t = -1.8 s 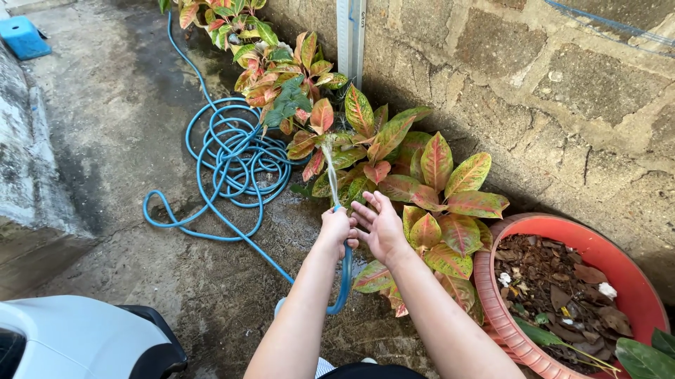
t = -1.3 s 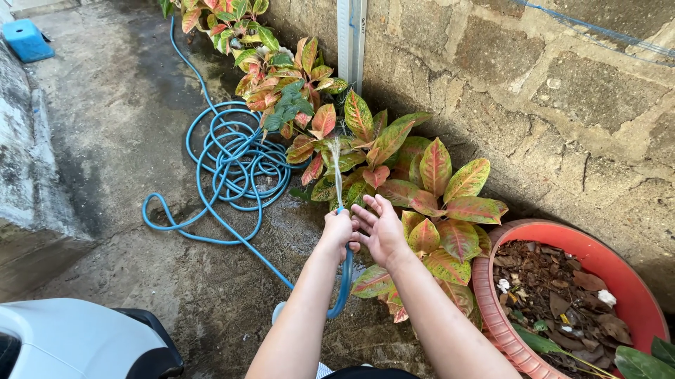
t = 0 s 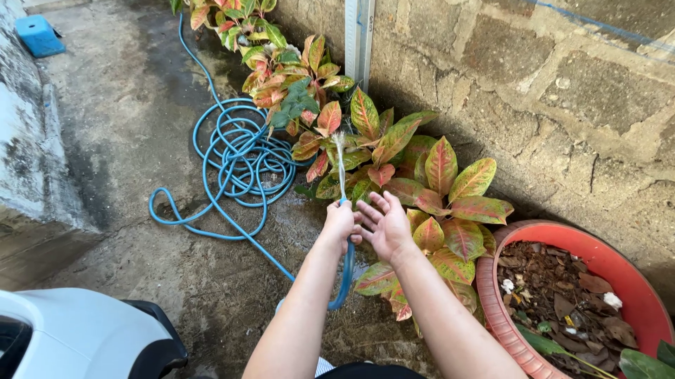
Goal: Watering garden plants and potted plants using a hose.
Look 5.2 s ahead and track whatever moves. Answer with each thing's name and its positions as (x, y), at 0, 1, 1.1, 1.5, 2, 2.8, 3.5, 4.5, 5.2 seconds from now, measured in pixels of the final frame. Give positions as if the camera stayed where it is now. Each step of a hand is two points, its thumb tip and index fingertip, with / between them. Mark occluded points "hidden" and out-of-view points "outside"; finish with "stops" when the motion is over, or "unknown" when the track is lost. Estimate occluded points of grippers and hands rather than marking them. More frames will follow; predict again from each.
blue garden hose: (349, 258) (351, 262) (351, 261) (350, 261) (351, 261) (351, 260) (345, 239) stops
left hand: (347, 200)/(349, 203) (347, 205)/(349, 208) (347, 205)/(350, 208) (348, 203)/(350, 208) (348, 204)/(351, 208) (346, 204)/(349, 208) (336, 179)/(339, 183) stops

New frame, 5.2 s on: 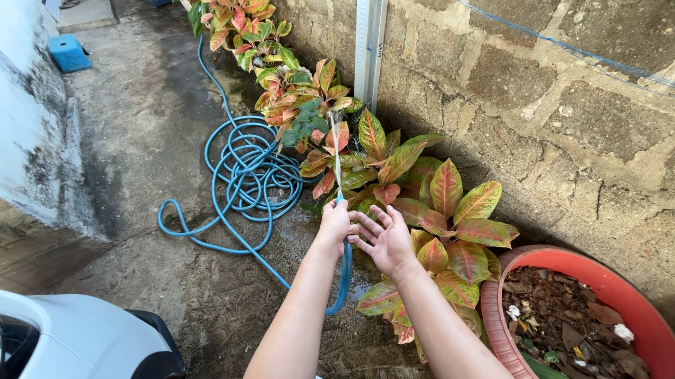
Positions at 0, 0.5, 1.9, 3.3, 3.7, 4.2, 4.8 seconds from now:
blue garden hose: (347, 260) (347, 261) (348, 277) (347, 277) (347, 277) (345, 277) (341, 248)
left hand: (342, 199)/(345, 202) (342, 201)/(345, 203) (349, 221)/(352, 224) (348, 221)/(351, 223) (347, 220)/(350, 223) (347, 221)/(349, 224) (345, 198)/(347, 199)
right hand: (391, 206)/(371, 207) (391, 208)/(371, 209) (397, 212)/(378, 211) (392, 212)/(375, 212) (392, 212)/(374, 212) (391, 207)/(374, 206) (386, 168)/(370, 168)

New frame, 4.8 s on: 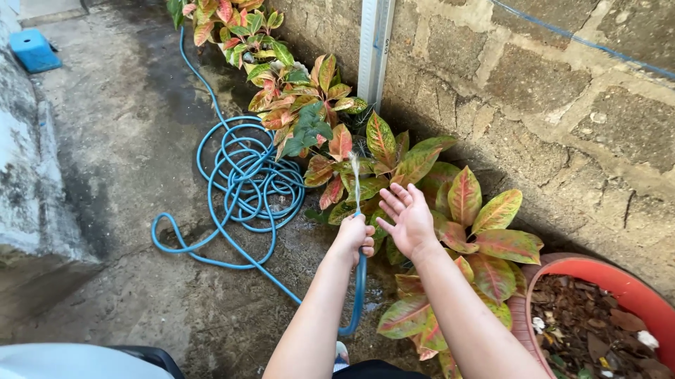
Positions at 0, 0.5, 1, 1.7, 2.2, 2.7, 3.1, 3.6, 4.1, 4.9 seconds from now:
blue garden hose: (362, 272) (345, 270) (338, 267) (329, 230) (328, 214) (328, 211) (333, 216) (331, 223) (331, 230) (339, 251)
left hand: (363, 216)/(365, 217) (351, 219)/(353, 219) (345, 216)/(347, 218) (329, 175)/(329, 177) (324, 156)/(326, 158) (325, 157)/(326, 160) (332, 161)/(333, 165) (330, 168)/(331, 171) (331, 175)/(331, 177) (343, 199)/(347, 199)
right hand: (412, 187)/(392, 185) (400, 180)/(375, 178) (400, 181)/(370, 179) (394, 161)/(361, 160) (361, 148)/(345, 153) (337, 153)/(328, 157) (338, 159)/(333, 170) (362, 152)/(335, 164) (379, 156)/(348, 157) (396, 175)/(372, 177)

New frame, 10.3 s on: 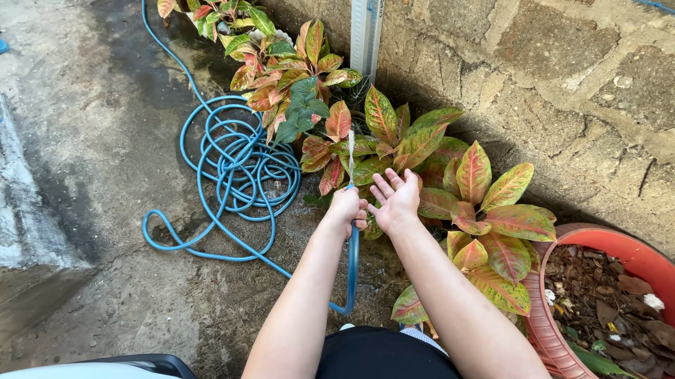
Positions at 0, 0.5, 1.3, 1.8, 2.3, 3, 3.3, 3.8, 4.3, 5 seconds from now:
blue garden hose: (353, 245) (352, 246) (351, 245) (351, 244) (353, 242) (352, 242) (352, 241) (352, 241) (350, 239) (344, 231)
left hand: (355, 190)/(357, 190) (353, 189)/(355, 191) (352, 189)/(355, 191) (352, 186)/(356, 189) (353, 185)/(357, 188) (351, 186)/(355, 186) (351, 184)/(353, 186) (351, 183)/(353, 185) (351, 181)/(353, 183) (335, 168)/(338, 173)
right hand: (409, 170)/(386, 169) (407, 171)/(385, 169) (405, 169)/(383, 168) (403, 166)/(381, 164) (401, 164)/(379, 163) (400, 163)/(378, 163) (401, 163)/(380, 162) (407, 159)/(384, 157) (414, 158)/(384, 152) (397, 156)/(370, 154)

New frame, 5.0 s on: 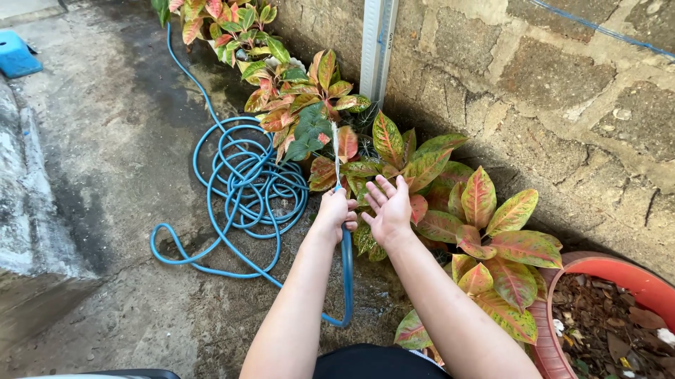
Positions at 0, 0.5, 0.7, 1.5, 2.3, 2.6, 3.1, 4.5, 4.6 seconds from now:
blue garden hose: (347, 249) (347, 247) (347, 243) (354, 231) (371, 233) (374, 236) (377, 238) (381, 236) (382, 236)
left hand: (341, 188)/(344, 192) (342, 183)/(343, 187) (342, 182)/(344, 185) (345, 171)/(346, 174) (361, 178)/(360, 180) (363, 179)/(363, 182) (367, 182)/(366, 184) (370, 179)/(371, 182) (371, 178)/(372, 181)
right hand: (402, 178)/(376, 175) (402, 177)/(377, 175) (401, 177)/(376, 175) (400, 158)/(374, 159) (415, 161)/(389, 162) (419, 162)/(392, 163) stops

